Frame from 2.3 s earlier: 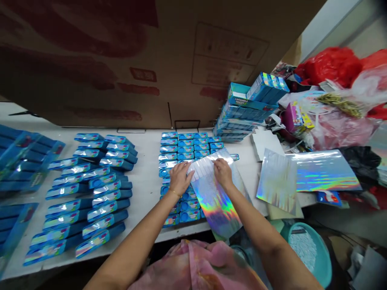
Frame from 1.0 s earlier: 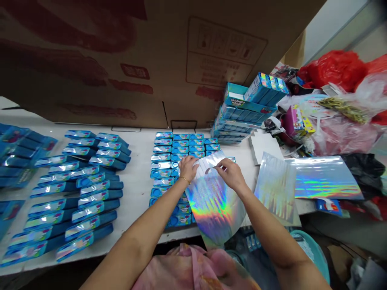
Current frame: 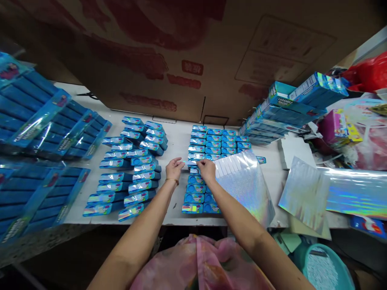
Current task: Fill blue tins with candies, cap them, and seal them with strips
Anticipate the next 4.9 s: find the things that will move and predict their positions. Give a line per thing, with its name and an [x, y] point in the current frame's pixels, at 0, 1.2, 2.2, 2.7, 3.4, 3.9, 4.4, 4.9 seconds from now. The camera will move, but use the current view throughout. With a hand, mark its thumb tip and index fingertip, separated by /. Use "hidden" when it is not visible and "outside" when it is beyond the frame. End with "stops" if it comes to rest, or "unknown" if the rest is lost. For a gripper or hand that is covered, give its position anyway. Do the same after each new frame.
holographic sticker sheet: [243, 187] [247, 194] [244, 194] [245, 196] [243, 197] [240, 196] [244, 193] [243, 186]
holographic sealing strip: hidden hidden hidden hidden hidden hidden [252, 170] [200, 190]
left hand: [186, 162]/[182, 158] [232, 164]/[231, 155] [235, 163]/[233, 154] [235, 164]/[233, 155] [235, 163]/[233, 154] [235, 163]/[233, 154] [234, 160]/[236, 158] [196, 188]/[192, 180]
right hand: [199, 161]/[198, 164] [249, 157]/[245, 152] [238, 156]/[235, 153] [242, 161]/[239, 161] [242, 155]/[238, 151] [241, 158]/[237, 157] [259, 173]/[258, 175] [208, 188]/[209, 190]

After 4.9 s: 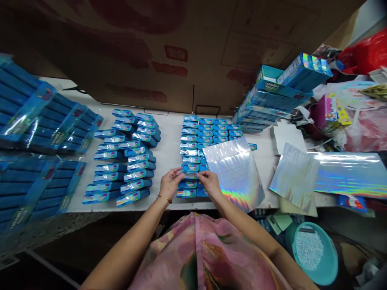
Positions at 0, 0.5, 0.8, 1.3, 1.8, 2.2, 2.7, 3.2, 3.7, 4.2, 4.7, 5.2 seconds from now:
holographic sealing strip: [190, 176] [185, 167] [187, 167] [186, 159] [185, 160] [185, 160] hidden hidden hidden hidden hidden hidden
holographic sealing strip: hidden hidden hidden hidden hidden hidden hidden hidden [243, 160] [186, 183] [186, 176] [186, 175]
left hand: [186, 174]/[183, 168] [180, 166]/[177, 160] [179, 168]/[178, 162] [176, 160]/[178, 154] [180, 150]/[182, 151] [178, 151]/[180, 151] [224, 152]/[222, 143] [228, 154]/[226, 144] [227, 149]/[228, 148] [180, 181]/[177, 174] [180, 174]/[177, 168] [178, 177]/[183, 172]
right hand: [198, 174]/[199, 176] [191, 166]/[191, 168] [193, 169]/[193, 166] [195, 163]/[191, 157] [190, 158]/[188, 155] [194, 157]/[188, 152] [248, 145]/[243, 141] [237, 143]/[233, 142] [248, 161]/[247, 164] [194, 181]/[194, 185] [192, 175]/[192, 177] [198, 182]/[193, 175]

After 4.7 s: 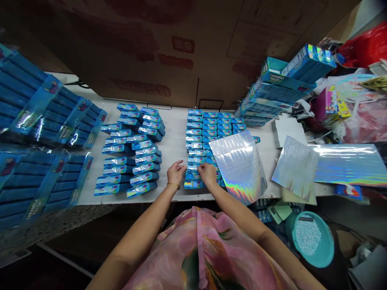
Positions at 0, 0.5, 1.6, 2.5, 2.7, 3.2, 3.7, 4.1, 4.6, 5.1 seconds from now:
holographic sticker sheet: [237, 164] [237, 164] [241, 172] [240, 166] [240, 166] [240, 166] [240, 166] [236, 169] [243, 170] [241, 167]
holographic sealing strip: hidden hidden hidden [211, 171] [195, 177] [190, 175] [197, 175] hidden hidden hidden
left hand: [187, 166]/[183, 161] [185, 169]/[190, 164] [241, 132]/[240, 134] [205, 170]/[202, 165] [189, 175]/[184, 169] [185, 174]/[182, 169] [192, 167]/[195, 163] [242, 137]/[238, 134] [243, 133]/[241, 134] [240, 135]/[239, 132]
right hand: [198, 166]/[198, 168] [205, 173]/[199, 167] [247, 134]/[243, 133] [219, 173]/[219, 174] [202, 176]/[202, 179] [198, 174]/[197, 175] [210, 176]/[203, 171] [250, 160]/[243, 157] [250, 134]/[245, 130] [265, 150]/[263, 152]

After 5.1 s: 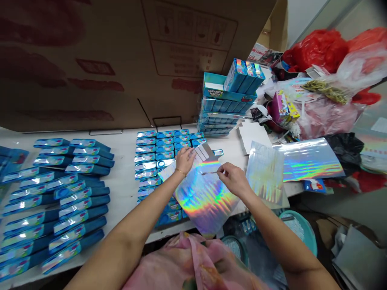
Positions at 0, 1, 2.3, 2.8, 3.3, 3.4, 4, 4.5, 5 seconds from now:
holographic sticker sheet: [204, 189] [170, 187] [193, 173] [213, 169] stops
holographic sealing strip: [209, 172] [141, 228] [127, 225] [101, 231] [74, 243] [68, 246] [67, 243] [70, 242] [83, 237]
bunch of blue tins: [145, 198] [145, 198] [145, 198] [148, 211] [116, 216] [105, 218] [108, 214] stops
bunch of blue tins: [145, 166] [145, 166] [145, 166] [145, 166] [145, 166] [145, 166] [128, 170] [115, 170] [115, 170]
bunch of blue tins: [146, 141] [146, 141] [146, 141] [146, 141] [146, 141] [146, 141] [146, 141] [142, 142] [125, 147]
left hand: [195, 155]/[196, 151] [122, 238]/[123, 228] [105, 238]/[106, 225] [68, 253]/[64, 241] [36, 262]/[36, 251] [29, 267]/[28, 256] [34, 257]/[36, 247] [31, 260]/[36, 248] [53, 251]/[58, 239]
right hand: [218, 173]/[217, 175] [143, 232]/[145, 236] [210, 161]/[210, 156] [141, 241]/[139, 207] [105, 246]/[99, 216] [110, 232]/[97, 204] [129, 187]/[118, 166] [132, 166]/[126, 138] [123, 164]/[120, 143]

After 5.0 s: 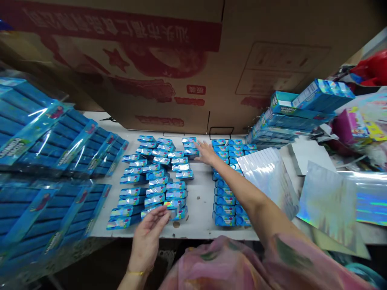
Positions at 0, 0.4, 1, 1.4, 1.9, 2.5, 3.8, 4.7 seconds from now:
holographic sticker sheet: [269, 179] [269, 179] [269, 179] [269, 179] [269, 179] [268, 178] [266, 184] [263, 191]
holographic sealing strip: [174, 209] [206, 209] [218, 217] [219, 215] stops
left hand: [169, 213]/[165, 205] [202, 214]/[198, 205] [215, 217]/[210, 210] [216, 216]/[211, 209] [214, 218]/[214, 213] [238, 186]/[234, 176] [311, 154]/[308, 157] [332, 171]/[330, 172]
right hand: [193, 159]/[193, 143] [215, 217]/[215, 216] [228, 218]/[229, 223] [226, 217]/[227, 221] [234, 224]/[234, 218] [264, 194]/[257, 189] [317, 156]/[307, 150] [344, 177]/[333, 170]

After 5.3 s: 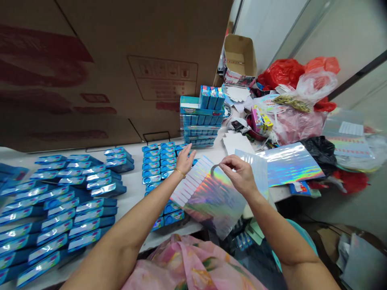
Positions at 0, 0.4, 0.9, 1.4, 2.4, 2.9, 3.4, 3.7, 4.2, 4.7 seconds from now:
holographic sticker sheet: [210, 196] [220, 196] [220, 196] [220, 196] [214, 199] [196, 190] [186, 185] [177, 186] [166, 197] [201, 193]
holographic sealing strip: [214, 168] [168, 188] [143, 216] [145, 216] hidden hidden hidden hidden hidden hidden
left hand: [196, 151]/[196, 147] [160, 197]/[160, 187] [133, 218]/[134, 211] [137, 217]/[138, 210] [176, 204]/[179, 202] [166, 182]/[162, 170] [141, 187]/[143, 173] [120, 191]/[126, 189] [105, 192]/[110, 192] [171, 180]/[170, 185]
right hand: [222, 166]/[220, 168] [175, 186]/[177, 188] [152, 211]/[153, 213] [154, 213]/[154, 216] [213, 177]/[218, 174] [219, 168]/[224, 170] [208, 175]/[216, 167] [190, 184]/[199, 171] [185, 190]/[185, 191] [198, 160]/[199, 159]

